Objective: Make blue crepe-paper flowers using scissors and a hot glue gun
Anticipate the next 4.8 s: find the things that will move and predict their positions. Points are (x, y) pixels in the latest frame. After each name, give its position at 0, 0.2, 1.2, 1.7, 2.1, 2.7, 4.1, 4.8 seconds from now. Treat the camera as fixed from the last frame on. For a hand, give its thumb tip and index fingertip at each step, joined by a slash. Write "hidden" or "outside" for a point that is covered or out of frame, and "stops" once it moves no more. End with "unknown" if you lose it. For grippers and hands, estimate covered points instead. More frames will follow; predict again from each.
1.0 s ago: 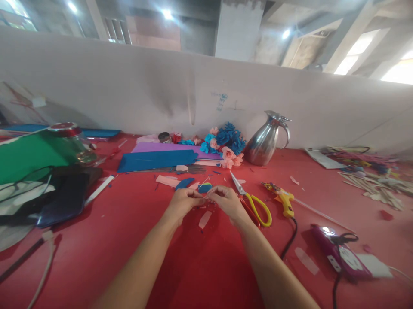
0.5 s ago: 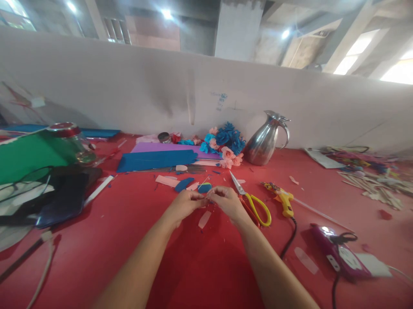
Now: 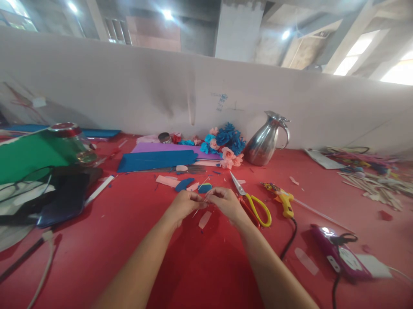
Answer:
thin flower stem with pink crepe-paper petal: (206, 199) (206, 198) (206, 199) (206, 198) (206, 197) (206, 197) (203, 194) (202, 191)
left hand: (212, 205)/(206, 206) (212, 204)/(209, 206) (210, 205)/(207, 206) (209, 206)/(203, 207) (211, 205)/(208, 205) (209, 206)/(203, 207) (206, 197)/(200, 199) (208, 194)/(201, 195)
right hand: (209, 198)/(206, 201) (210, 198)/(207, 200) (208, 197)/(206, 201) (207, 195)/(205, 200) (208, 195)/(206, 199) (207, 195)/(204, 199) (207, 194)/(204, 197) (201, 202)/(198, 203)

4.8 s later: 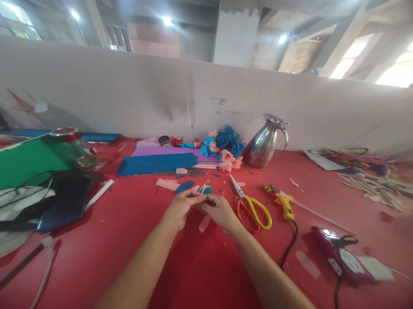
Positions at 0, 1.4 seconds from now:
left hand: (208, 197)/(202, 198) (206, 194)/(203, 189)

